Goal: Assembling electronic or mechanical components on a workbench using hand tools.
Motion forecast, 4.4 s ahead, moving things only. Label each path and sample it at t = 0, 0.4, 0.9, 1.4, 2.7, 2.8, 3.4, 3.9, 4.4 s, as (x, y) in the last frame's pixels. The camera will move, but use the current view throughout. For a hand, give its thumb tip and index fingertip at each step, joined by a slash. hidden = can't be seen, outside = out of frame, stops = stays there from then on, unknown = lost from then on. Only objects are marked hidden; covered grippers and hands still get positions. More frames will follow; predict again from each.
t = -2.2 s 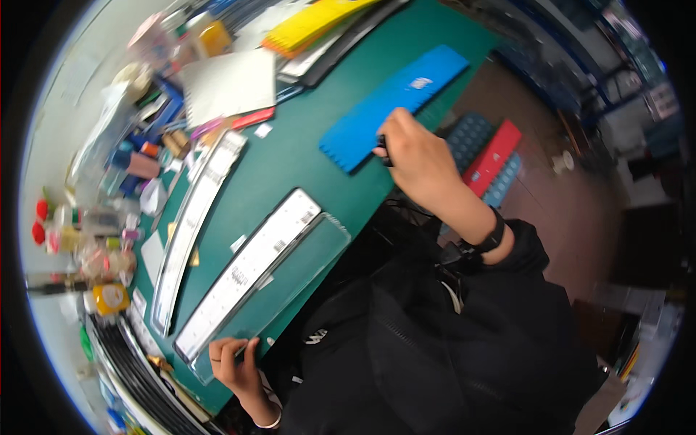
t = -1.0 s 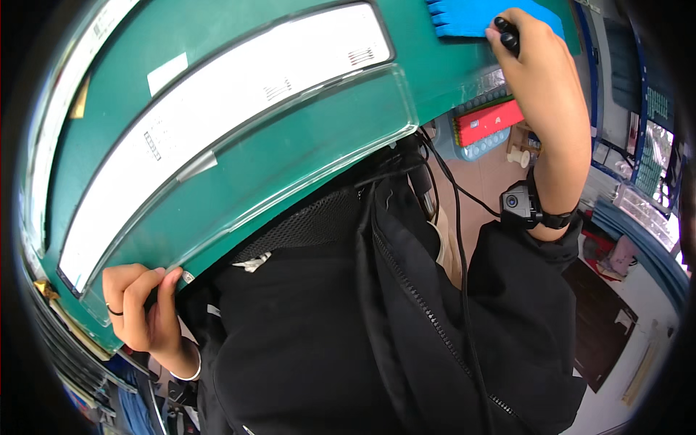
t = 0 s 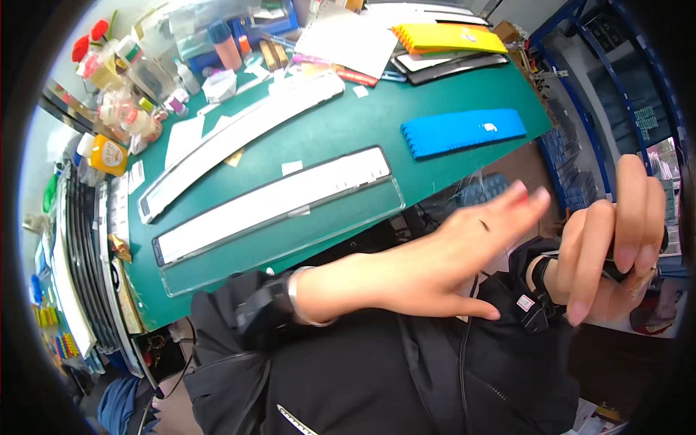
black-handled pliers: (614, 264) (663, 250) (547, 206) (295, 210) (295, 210) (295, 209) (367, 172) (413, 140) (392, 162)
thin blue-tipped fishing line with hooks: hidden (560, 212) (309, 242) (214, 234) (202, 235) (202, 235) (250, 213) (305, 186) (310, 179)
left hand: (491, 313)/(539, 205) (482, 217)/(486, 210) (271, 215)/(275, 195) (165, 270)/(156, 262) (165, 268)/(148, 268) (165, 269)/(148, 270) (213, 239)/(193, 223) (293, 192)/(293, 160) (299, 190)/(288, 161)

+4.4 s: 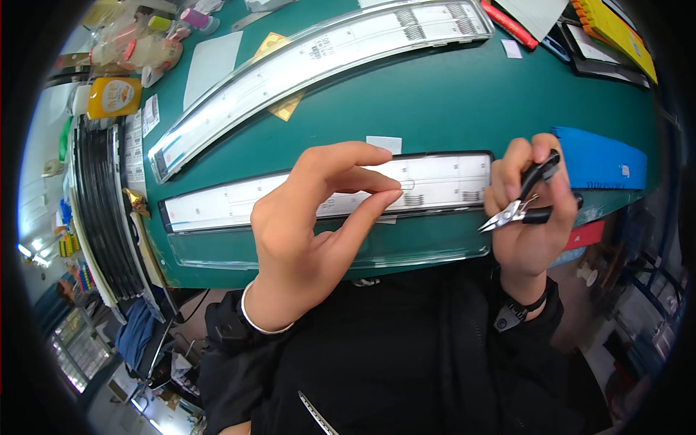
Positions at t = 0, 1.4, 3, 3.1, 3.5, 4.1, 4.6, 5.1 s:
black-handled pliers: (530, 200) (459, 205) (501, 201) (506, 201) (516, 203) (511, 203) stops
thin blue-tipped fishing line with hooks: (407, 188) (397, 203) (445, 195) (452, 193) (453, 198) stops
left hand: (382, 193)/(376, 152) (375, 282)/(376, 212) (393, 211)/(416, 177) (399, 209)/(421, 169) (414, 198)/(427, 162) (420, 246)/(428, 179) (427, 282)/(419, 205) (426, 280)/(418, 207)
right hand: (567, 166)/(539, 157) (451, 221)/(492, 206) (501, 206)/(538, 191) (507, 205)/(541, 192) (518, 207)/(548, 193) (504, 208)/(540, 198) (508, 211)/(538, 203) (507, 213)/(539, 205)

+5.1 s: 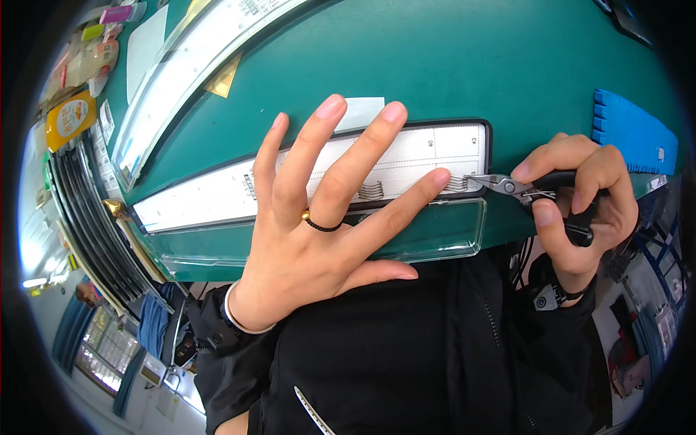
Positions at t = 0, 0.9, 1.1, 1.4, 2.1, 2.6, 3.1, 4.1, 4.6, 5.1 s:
black-handled pliers: (535, 192) (622, 277) (640, 225) (623, 189) (652, 252) hidden hidden hidden hidden hidden
thin blue-tipped fishing line with hooks: hidden hidden hidden hidden hidden outside (600, 359) (601, 367) (595, 383) (595, 387)
left hand: (426, 279)/(417, 182) (397, 252)/(392, 175) (389, 243)/(389, 174) (376, 226)/(393, 166) (442, 275)/(500, 196) (478, 432)/(484, 419) (497, 288)/(514, 282) (530, 319)/(539, 313) (515, 358)/(512, 341) (520, 318)/(537, 311)
right hand: (535, 203)/(578, 199) (632, 277)/(648, 265) (636, 195)/(644, 194) (623, 163)/(631, 167) (655, 217)/(649, 216) unknown

